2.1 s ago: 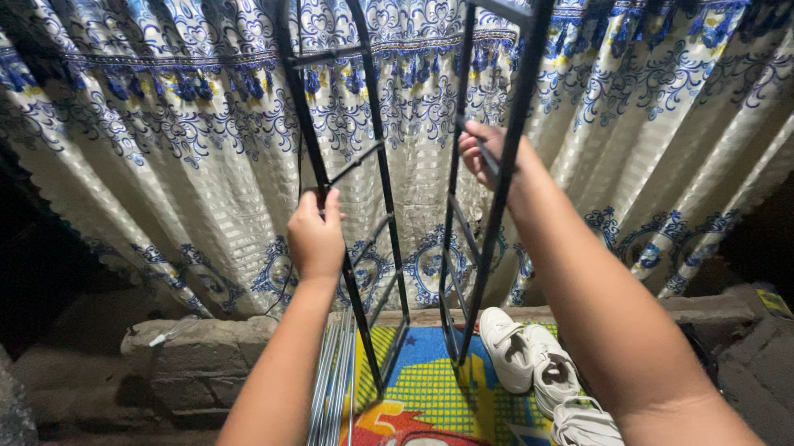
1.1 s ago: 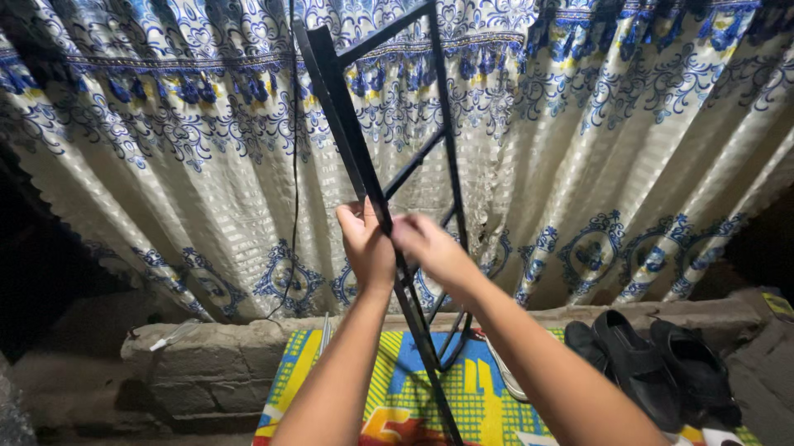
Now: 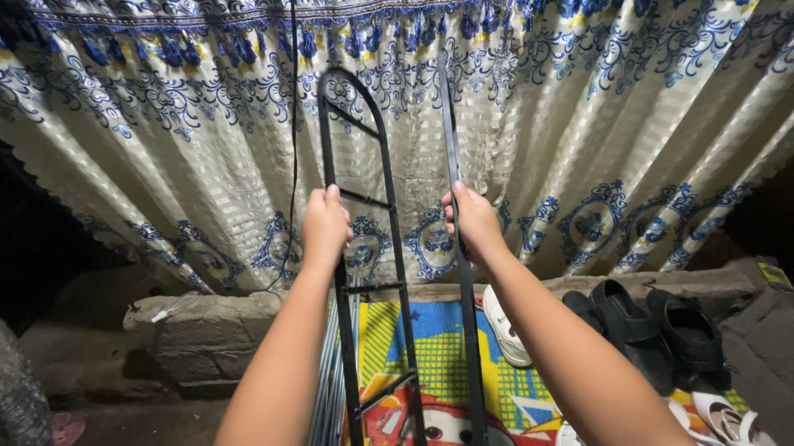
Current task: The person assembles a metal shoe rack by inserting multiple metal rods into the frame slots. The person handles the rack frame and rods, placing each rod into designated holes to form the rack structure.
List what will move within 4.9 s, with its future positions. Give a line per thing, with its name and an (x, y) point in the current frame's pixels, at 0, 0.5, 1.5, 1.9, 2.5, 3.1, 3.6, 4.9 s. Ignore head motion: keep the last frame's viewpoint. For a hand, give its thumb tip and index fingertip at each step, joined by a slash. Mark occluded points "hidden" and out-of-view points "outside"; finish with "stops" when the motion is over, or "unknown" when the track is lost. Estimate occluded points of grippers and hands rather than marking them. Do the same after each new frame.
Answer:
black arched rack side frame: (366, 248) (368, 301) (378, 349) (376, 351) (356, 354) (351, 347) stops
black arched rack side frame: (462, 248) (474, 291) (449, 362) (448, 375) stops
silver metal rod: hidden hidden hidden hidden hidden (279, 388) (345, 326) (478, 408)
left hand: (333, 188)/(339, 204) (362, 240)/(361, 245) (363, 314)/(363, 310) (356, 319)/(352, 317) (307, 374)/(301, 355) (283, 368)/(275, 371) (334, 353)/(336, 346) (300, 373)/(290, 365)
right hand: (458, 184)/(446, 203) (454, 246)/(457, 240) (444, 305)/(446, 297) (459, 371)/(475, 343) (439, 384)/(449, 352) (401, 367)/(409, 348) (339, 340)/(343, 339) (440, 337)/(438, 337)

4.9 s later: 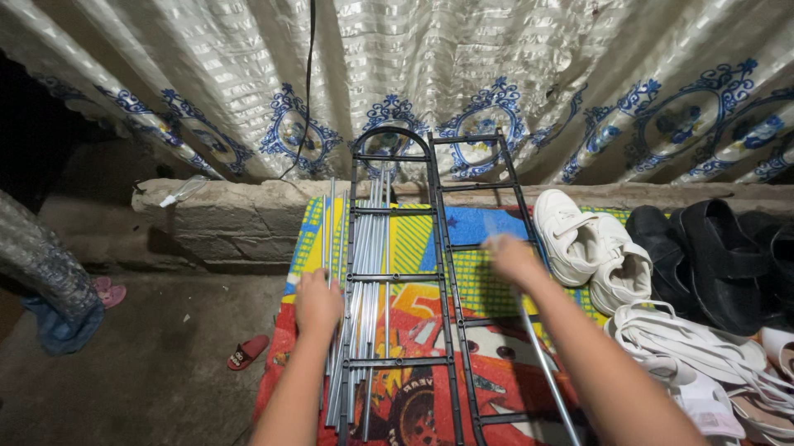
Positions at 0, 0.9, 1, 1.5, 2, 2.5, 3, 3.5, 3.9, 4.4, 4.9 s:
black arched rack side frame: (395, 260) (398, 243) (399, 243) (398, 255) (390, 265) (385, 268) (374, 271) (374, 269) (374, 272) (348, 313) (371, 291)
bunch of silver metal rods: (362, 279) (362, 279) (362, 279) (362, 279) (362, 279) (362, 279) (362, 279) (362, 279) (362, 279) (349, 290) (342, 275)
silver metal rod: (530, 328) (479, 309) (481, 310) (493, 319) (548, 391) (515, 396) (495, 370) (358, 299) (382, 293) (499, 320) (511, 319)
left hand: (334, 281)/(323, 272) (357, 255)/(346, 251) (359, 258)/(345, 250) (351, 342)/(330, 326) (345, 385)/(331, 373) (329, 384)/(338, 376) (338, 392)/(340, 379) (330, 379)/(341, 382) (326, 376)/(339, 385) (348, 356)/(304, 327) (366, 319)/(313, 293)
right hand: (493, 251)/(488, 249) (452, 301)/(468, 298) (453, 300)/(469, 295) (460, 272)/(459, 264) (416, 343)/(401, 322) (369, 413)/(363, 405) (362, 425)/(362, 422) (337, 428)/(331, 409) (341, 420)/(336, 400) (381, 445)/(401, 422) (405, 437)/(401, 425)

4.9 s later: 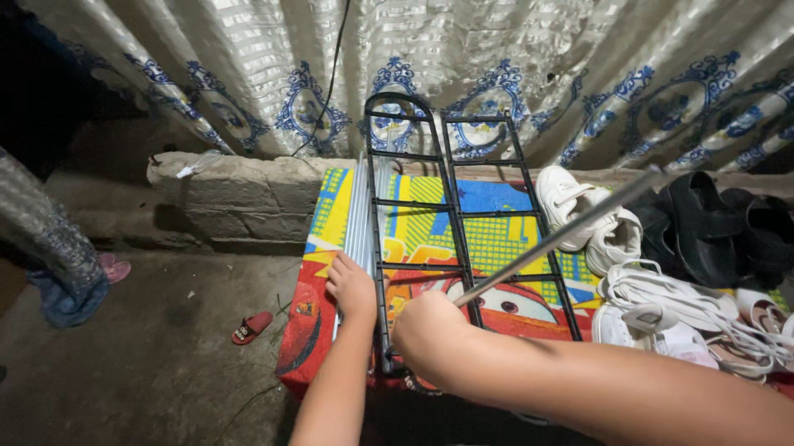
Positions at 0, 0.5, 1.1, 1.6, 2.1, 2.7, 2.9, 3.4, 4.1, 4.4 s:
bunch of silver metal rods: (359, 242) (334, 241) (328, 238) (336, 237) (335, 237) (336, 245) (336, 247) (326, 268) stops
silver metal rod: (527, 258) (466, 262) (435, 257) (422, 263) (422, 263) (418, 267) (413, 269) (393, 274) (368, 258) (375, 265)
left hand: (384, 279)/(336, 252) (329, 268)/(314, 264) (324, 265)/(310, 262) (349, 275)/(316, 259) (343, 275)/(315, 255) (352, 290)/(313, 261) (353, 288)/(313, 258) (359, 316)/(363, 290) (380, 291)/(383, 311) (383, 288)/(384, 311)
right hand: (433, 360)/(428, 352) (401, 361)/(403, 349) (405, 361)/(395, 344) (416, 369)/(408, 351) (404, 347)/(407, 339) (410, 345)/(411, 335) (411, 349)/(415, 331) (387, 344)/(389, 319) (335, 194)/(340, 155) (388, 164)/(376, 204)

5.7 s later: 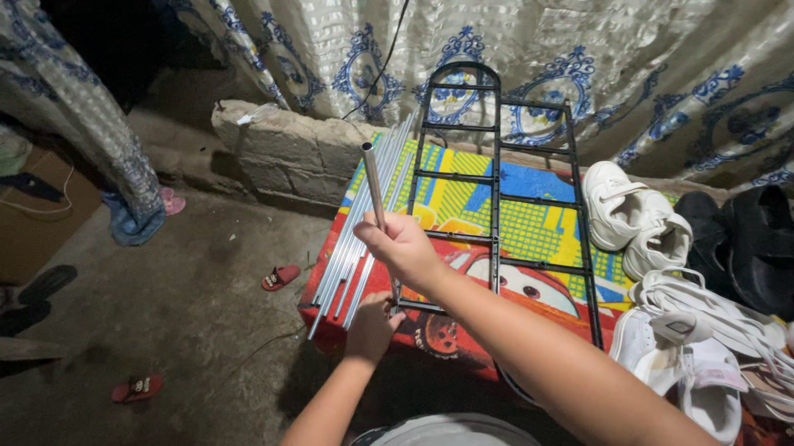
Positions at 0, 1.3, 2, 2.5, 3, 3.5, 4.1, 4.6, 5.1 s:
black arched rack side frame: (454, 191) (458, 188) (458, 188) (463, 187) (466, 187) (466, 188) (470, 188) (466, 188) (462, 189)
silver metal rod: hidden (374, 252) (534, 165) (521, 187) (495, 205) (450, 225) (465, 222) (463, 237) (472, 234)
left hand: (404, 316)/(395, 296) (372, 239)/(372, 237) (385, 286)/(379, 291) (447, 308)/(443, 298) (450, 307)/(446, 296) (448, 301)/(449, 298) (455, 295)/(451, 292) (455, 302)/(451, 298) (451, 305)/(449, 303)
right hand: (360, 227)/(377, 247) (411, 221)/(416, 229) (488, 209)/(489, 210) (480, 248)/(481, 248) (467, 264)/(468, 258) (450, 281)/(448, 268) (464, 231)/(450, 238) (468, 239)/(455, 262) (471, 235)/(459, 255)

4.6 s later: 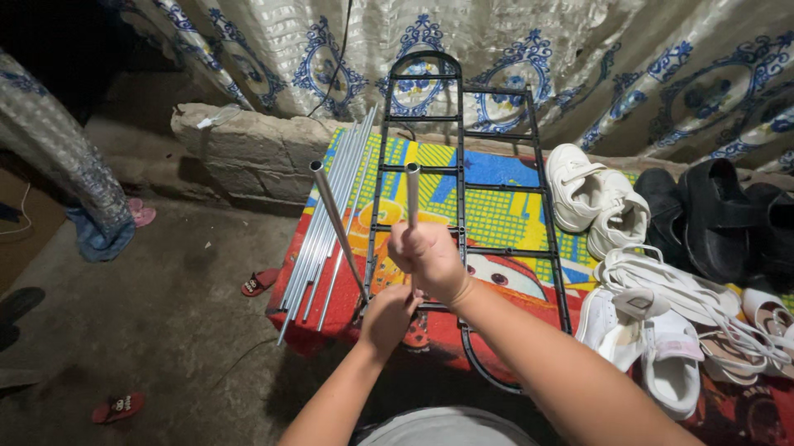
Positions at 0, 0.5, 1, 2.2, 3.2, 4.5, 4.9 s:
silver metal rod: hidden hidden hidden (480, 147) (498, 280) (530, 198) (532, 202)
left hand: (421, 297)/(418, 293) (418, 300)/(416, 298) (348, 362)/(354, 355) (394, 231)/(398, 217) (374, 271)/(360, 272) (389, 310)/(374, 316) (429, 327)/(420, 328)
right hand: (415, 236)/(409, 258) (419, 231)/(413, 251) (433, 225)/(400, 245) (431, 187)/(425, 187) (471, 279)/(488, 278) (499, 209)/(496, 244) (500, 214)/(497, 249)

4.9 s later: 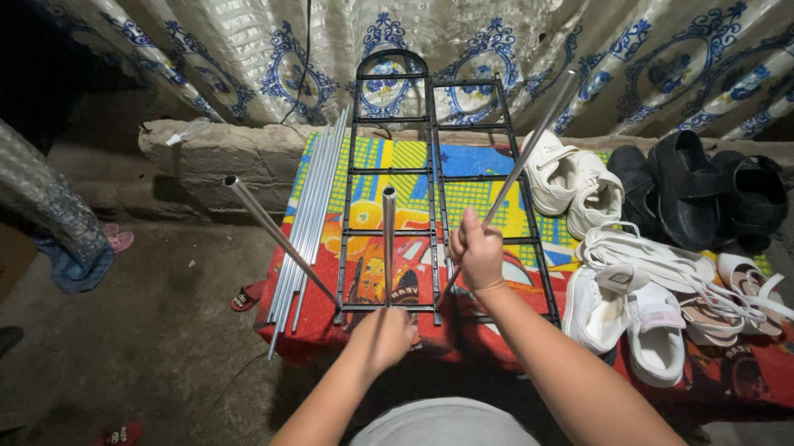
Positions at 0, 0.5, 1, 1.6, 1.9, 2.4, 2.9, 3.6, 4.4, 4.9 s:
black arched rack side frame: (391, 186) (395, 186) (396, 187) (395, 183) (396, 184) (383, 192) (351, 195) (311, 184) (330, 179) (341, 188)
bunch of silver metal rods: (309, 221) (309, 221) (309, 221) (309, 221) (309, 221) (309, 221) (309, 221) (303, 211) (289, 218) (289, 218)
silver metal rod: (287, 245) (287, 245) (287, 245) (287, 245) (287, 245) (287, 245) (287, 245) (287, 245) (287, 245) (335, 233)
silver metal rod: (388, 250) (388, 250) (388, 250) (388, 250) (388, 250) (379, 254) stops
silver metal rod: (502, 195) (466, 209) (464, 232) (459, 234) (460, 232) (464, 254) (457, 257) (444, 256) (469, 256) (542, 199)
left hand: (413, 328)/(404, 330) (447, 290)/(446, 288) (445, 295)/(443, 291) (443, 297)/(436, 296) (442, 300)/(434, 277) (386, 270)/(391, 267) (385, 288)/(366, 257) (295, 250)/(276, 238) (316, 230)/(337, 240) (356, 226)/(362, 264)
right hand: (471, 209)/(472, 244) (433, 233)/(438, 233) (486, 161)/(477, 217) (482, 175)/(493, 223) (501, 152)/(474, 211) (515, 180)/(480, 223) (559, 162)/(461, 173) (540, 241)/(577, 193) (465, 224)/(444, 234) (567, 141)/(543, 169)

